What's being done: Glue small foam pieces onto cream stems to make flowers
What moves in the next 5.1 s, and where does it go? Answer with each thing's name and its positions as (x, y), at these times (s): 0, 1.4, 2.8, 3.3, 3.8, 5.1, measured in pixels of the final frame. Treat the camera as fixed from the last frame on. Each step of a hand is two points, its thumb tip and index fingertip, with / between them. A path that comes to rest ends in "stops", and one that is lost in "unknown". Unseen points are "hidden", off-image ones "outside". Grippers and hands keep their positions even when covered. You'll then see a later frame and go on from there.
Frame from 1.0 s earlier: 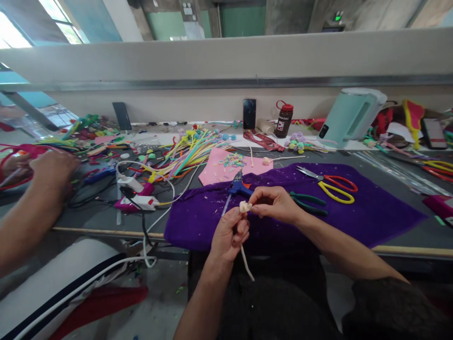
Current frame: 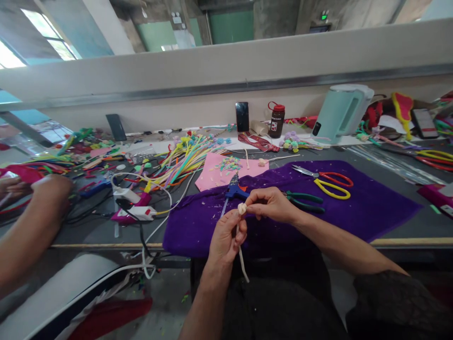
cream flower on a cream stem: (242, 209) (233, 209) (229, 204) (229, 206) (221, 208) (226, 228)
scissors with red and yellow handles: (323, 179) (323, 179) (320, 176) (321, 177) (342, 177) (246, 232)
left hand: (241, 213)/(244, 217) (235, 213)/(233, 219) (228, 210)/(228, 212) (224, 211)/(225, 212) (216, 213)/(218, 216) (225, 218)/(229, 219)
right hand: (247, 210)/(245, 210) (300, 210)/(297, 214) (327, 181)/(325, 176) (335, 182)/(330, 169) (337, 189)/(353, 163) (249, 244)/(251, 212)

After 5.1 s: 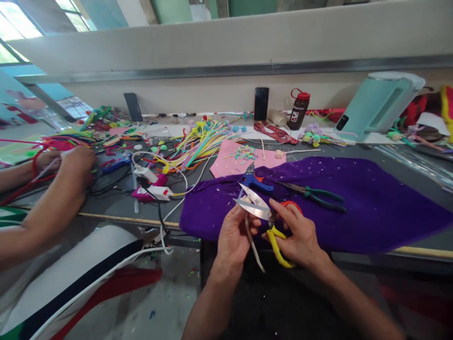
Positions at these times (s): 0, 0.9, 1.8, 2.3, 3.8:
scissors with red and yellow handles: (273, 221) (276, 222) (276, 225) (276, 226) (293, 226)
left hand: (246, 205)/(249, 207) (245, 206)/(248, 209) (244, 211)/(246, 215) (245, 210)/(247, 214) (242, 211)/(242, 218)
right hand: (267, 233)/(271, 202) (269, 237)/(269, 207) (269, 239)/(270, 209) (270, 239)/(271, 210) (284, 241)/(283, 210)

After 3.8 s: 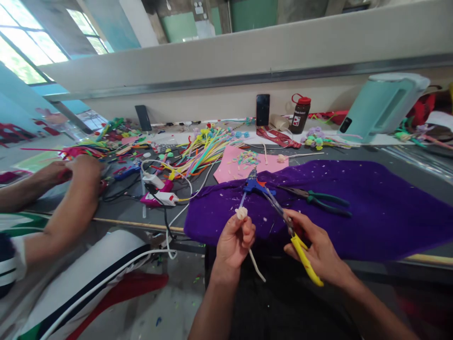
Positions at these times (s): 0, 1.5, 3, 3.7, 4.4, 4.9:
cream flower on a cream stem: (241, 213) (243, 228) (237, 216) (241, 211) (245, 212) (235, 218)
scissors with red and yellow handles: (292, 231) (275, 244) (285, 242) (286, 221) (270, 224) (280, 245)
left hand: (243, 216)/(244, 223) (245, 224)/(243, 237) (237, 218)/(240, 222) (244, 220)/(238, 210) (251, 221)/(249, 215) (241, 226)/(243, 228)
right hand: (286, 247)/(284, 215) (271, 259)/(271, 223) (280, 257)/(277, 224) (272, 238)/(273, 210) (252, 238)/(257, 214) (267, 265)/(268, 229)

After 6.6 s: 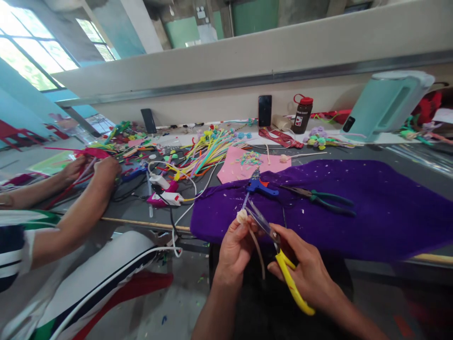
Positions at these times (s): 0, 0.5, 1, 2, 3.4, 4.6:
right hand: (274, 264)/(272, 229) (269, 260)/(270, 227) (267, 257)/(270, 225) (269, 259)/(270, 228) (270, 261)/(271, 228) (279, 266)/(276, 234)

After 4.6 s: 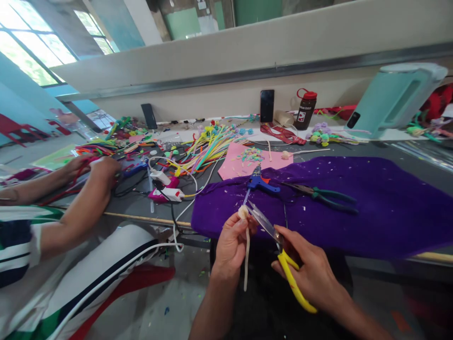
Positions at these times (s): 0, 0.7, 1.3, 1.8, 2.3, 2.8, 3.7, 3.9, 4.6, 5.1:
cream flower on a cream stem: (243, 212) (243, 215) (243, 217) (243, 216) (244, 217) (236, 214) (237, 223) (242, 223) (256, 224) (260, 223)
scissors with red and yellow handles: (279, 245) (276, 246) (277, 245) (276, 244) (276, 244) (298, 248) (366, 178) (370, 185) (365, 188) (365, 188)
left hand: (247, 220)/(246, 215) (248, 221)/(249, 218) (248, 222)/(249, 221) (249, 223)/(249, 220) (250, 223)/(249, 223) (241, 221)/(242, 223) (239, 229)/(237, 225) (240, 229)/(241, 227) (250, 230)/(254, 229) (255, 231)/(256, 227)
right hand: (279, 262)/(276, 230) (274, 260)/(275, 229) (276, 257)/(277, 227) (278, 257)/(277, 228) (280, 255)/(277, 228) (294, 260)/(293, 228) (367, 182)/(369, 172) (364, 181)/(370, 172) (257, 241)/(245, 217) (258, 235)/(250, 222)

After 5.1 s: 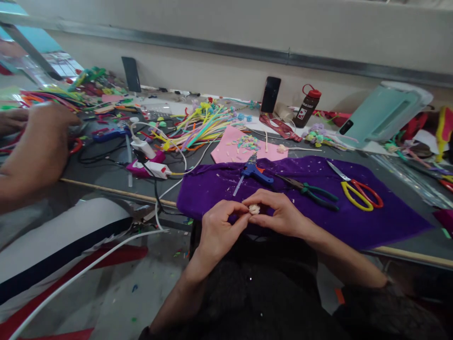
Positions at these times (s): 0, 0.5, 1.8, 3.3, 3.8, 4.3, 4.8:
cream flower on a cream stem: (254, 210) (245, 201) (239, 205) (249, 209) (249, 211) (242, 206) (251, 200)
left hand: (248, 216)/(249, 213) (240, 211)/(245, 202) (237, 212)/(240, 216) (247, 216)/(246, 226) (248, 214)/(246, 229) (243, 211)/(240, 222) (249, 206)/(250, 216)
right hand: (251, 221)/(244, 207) (251, 218)/(243, 199) (249, 219)/(242, 200) (250, 216)/(243, 206) (253, 214)/(244, 206) (285, 216)/(278, 208) (295, 211)/(287, 202)

